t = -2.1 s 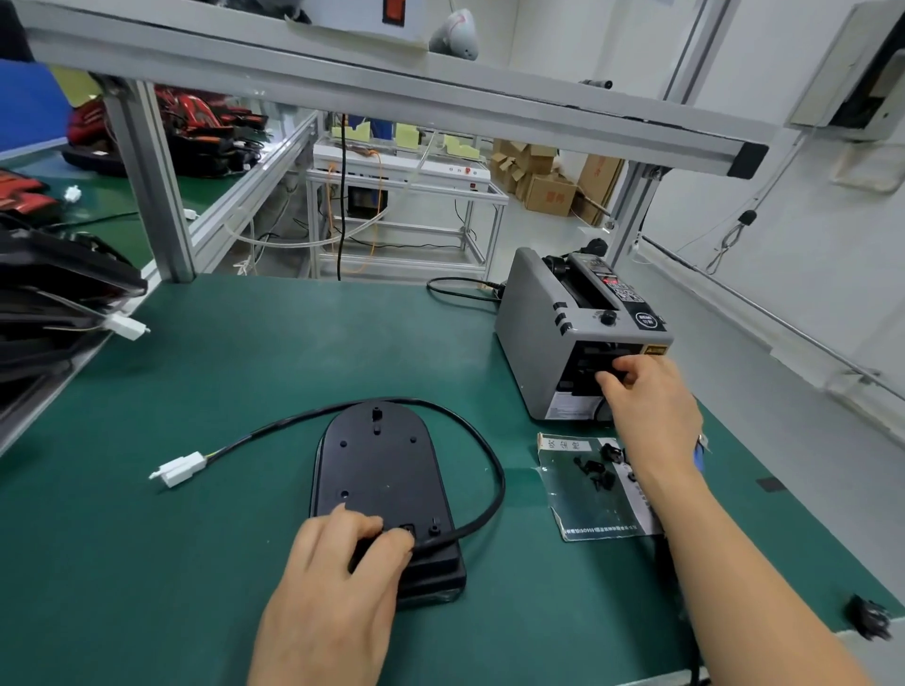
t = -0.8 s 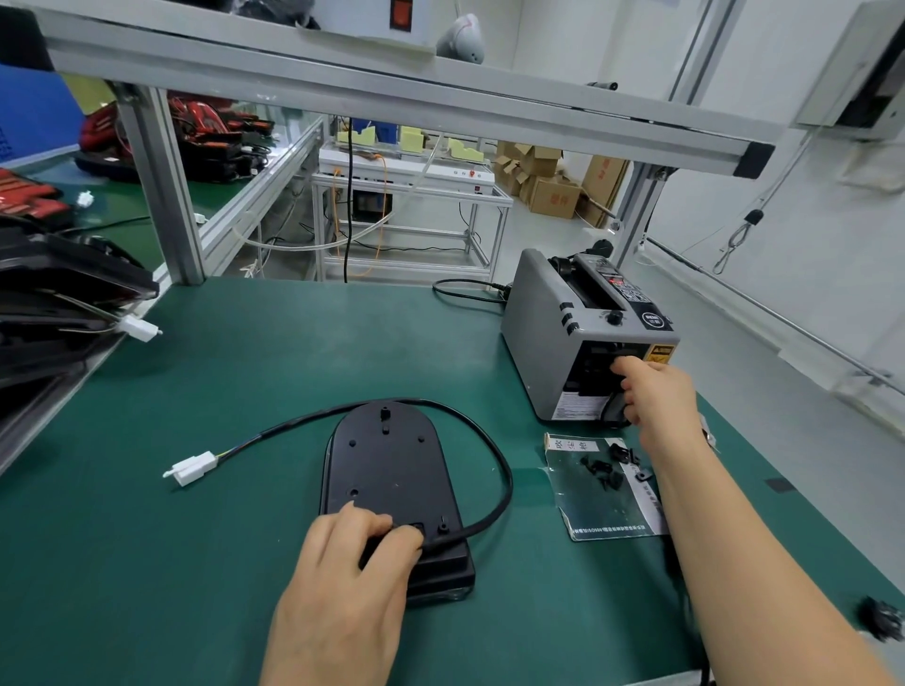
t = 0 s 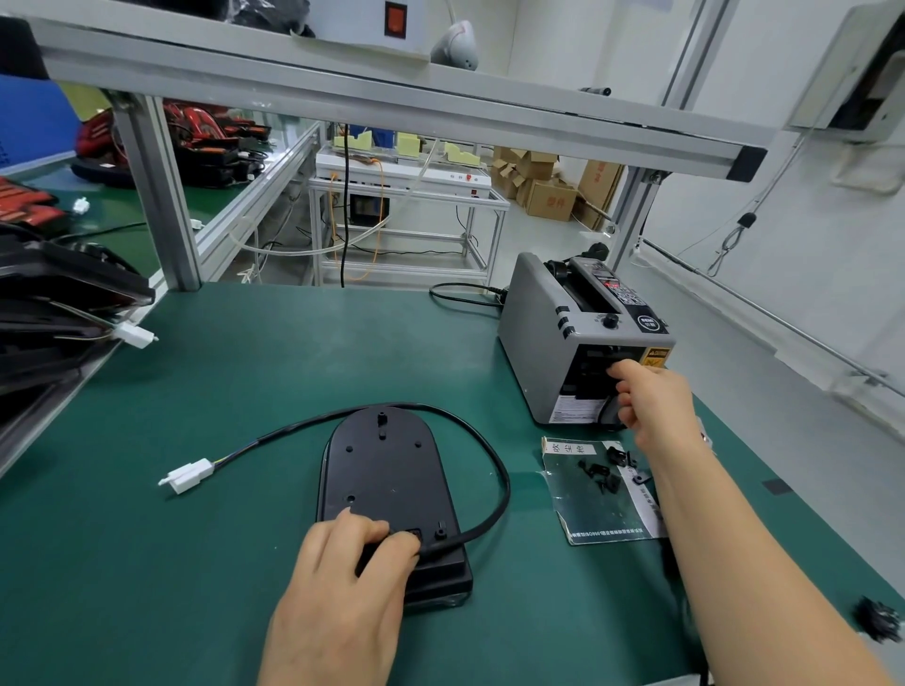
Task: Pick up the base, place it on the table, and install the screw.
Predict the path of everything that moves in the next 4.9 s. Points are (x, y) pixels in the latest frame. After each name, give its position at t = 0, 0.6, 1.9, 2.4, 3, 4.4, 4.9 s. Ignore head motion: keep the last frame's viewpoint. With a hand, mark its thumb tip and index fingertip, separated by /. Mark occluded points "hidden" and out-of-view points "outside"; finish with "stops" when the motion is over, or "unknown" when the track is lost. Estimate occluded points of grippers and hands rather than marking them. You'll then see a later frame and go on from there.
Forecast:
small piece of tape: hidden hidden (509, 408) (362, 487) (349, 498) stops
left hand: (407, 556)/(419, 548) (410, 557)/(418, 546) (401, 555)/(416, 545) (305, 467)/(331, 440) (320, 482)/(327, 444) (340, 483)/(329, 450) (342, 479)/(329, 449)
right hand: (609, 369)/(616, 376) (612, 370)/(608, 372) (511, 409)/(518, 416) (365, 482)/(366, 479) (348, 494)/(351, 491) (350, 486)/(356, 491) (354, 486)/(363, 491)

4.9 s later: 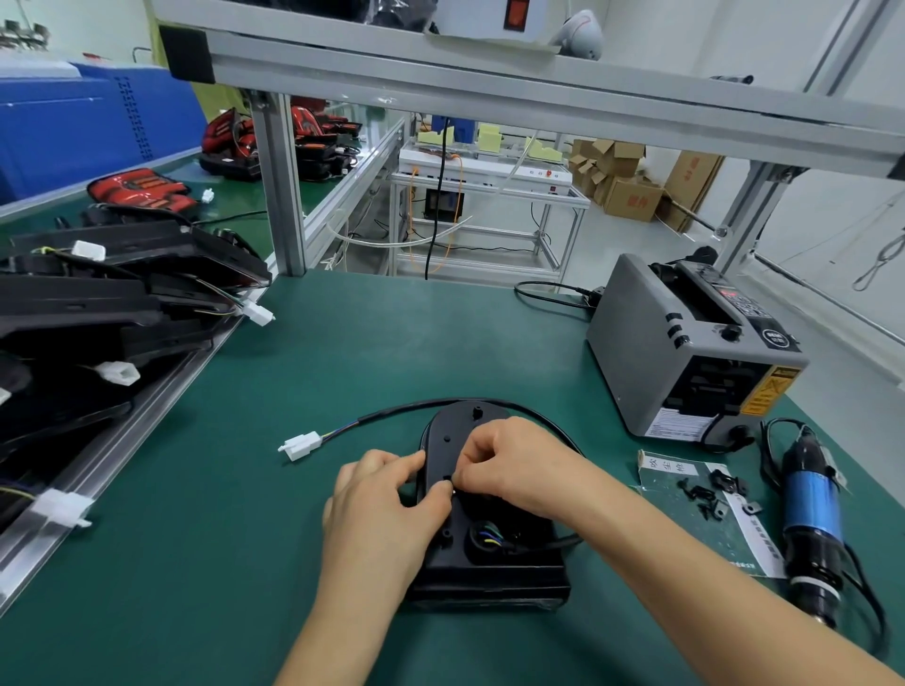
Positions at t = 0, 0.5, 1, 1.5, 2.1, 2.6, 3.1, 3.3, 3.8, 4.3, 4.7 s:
left hand: (442, 467)/(428, 436) (444, 467)/(429, 439) (404, 470)/(431, 451) (385, 523)/(441, 484) (380, 523)/(445, 474) (387, 509)/(441, 472) (377, 534)/(453, 486) (370, 542)/(448, 472) (382, 540)/(443, 492) (374, 542)/(459, 481) (405, 449)/(461, 429)
right hand: (453, 475)/(463, 482) (467, 462)/(471, 476) (502, 498)/(448, 486) (502, 496)/(448, 477) (496, 489)/(447, 474) (499, 492)/(453, 457) (494, 487)/(451, 459) (495, 486)/(446, 458) (500, 488)/(441, 465) (541, 489)/(486, 466) (536, 489)/(488, 472)

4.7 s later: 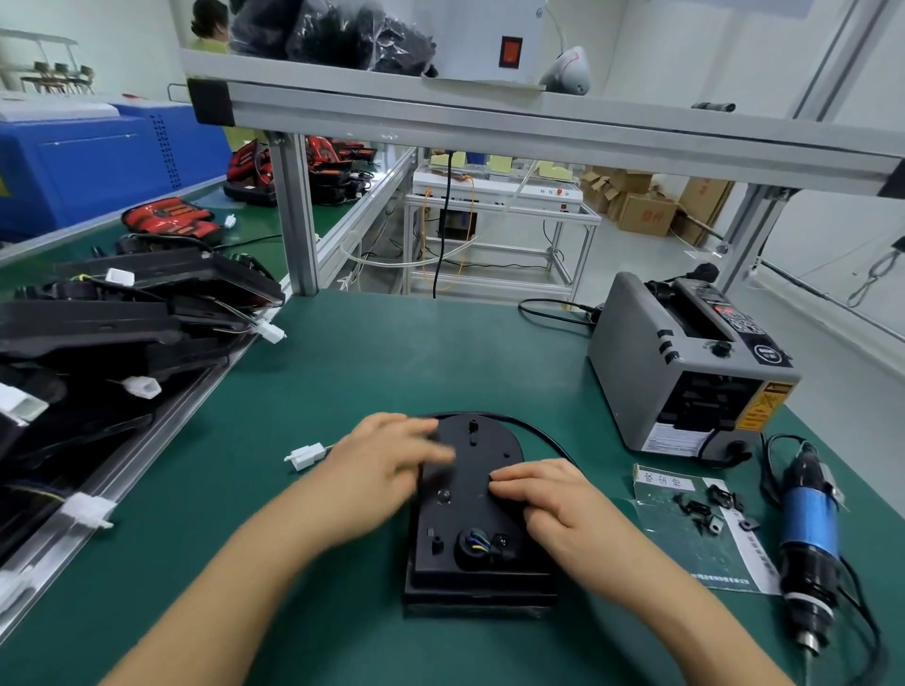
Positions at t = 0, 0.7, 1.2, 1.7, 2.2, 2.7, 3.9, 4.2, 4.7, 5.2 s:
black plastic base with cable and white connector: (478, 513) (478, 513) (475, 515) (475, 514) (474, 512) (480, 513) (499, 485) (499, 484) (501, 489) (477, 454)
left hand: (402, 460)/(455, 442) (378, 420)/(372, 433) (399, 454)/(412, 468) (385, 483)/(403, 481) (406, 529)/(395, 475) (402, 518)/(416, 507) (474, 488)/(458, 500) (481, 505)/(459, 509) (482, 523)/(460, 518) (466, 502)/(448, 505)
right hand: (527, 500)/(481, 483) (535, 502)/(536, 457) (513, 529)/(546, 460) (507, 514)/(546, 463) (516, 509)/(540, 452) (515, 521)/(527, 464) (545, 490)/(541, 431) (541, 493)/(542, 435) (546, 489)/(548, 432) (537, 452)/(534, 438)

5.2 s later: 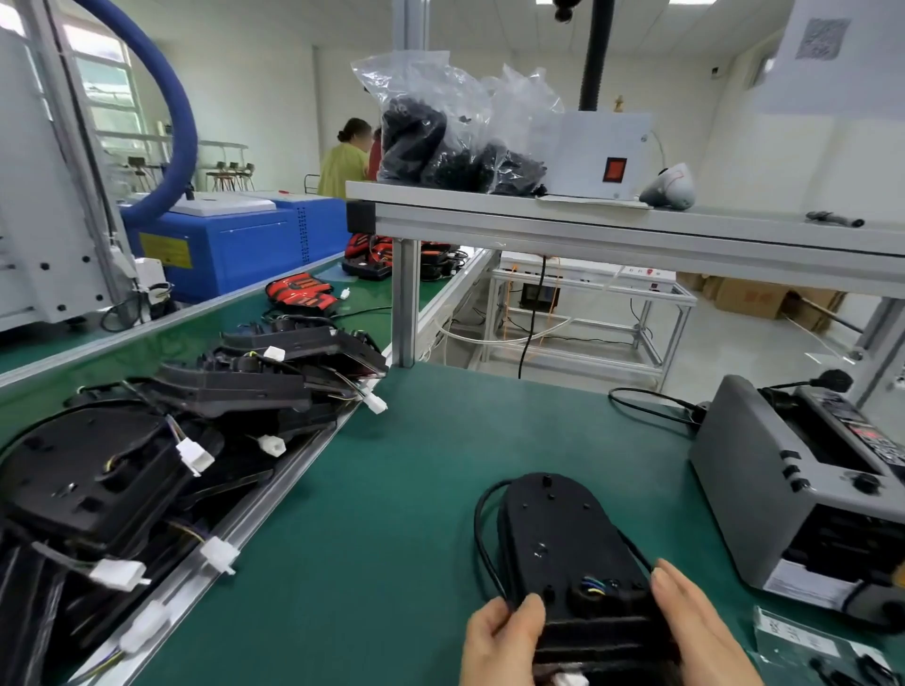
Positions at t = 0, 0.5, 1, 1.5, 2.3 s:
black plastic base with cable and white connector: (573, 566) (500, 450) (290, 286) (253, 298) (193, 312)
left hand: (557, 617)/(535, 615) (474, 480)/(467, 484) (302, 305)/(282, 327) (255, 303)/(191, 316) (245, 338)/(271, 344)
right hand: (637, 573)/(634, 555) (559, 496)/(564, 458) (370, 332)/(370, 293) (290, 327)/(282, 311) (286, 368)/(285, 382)

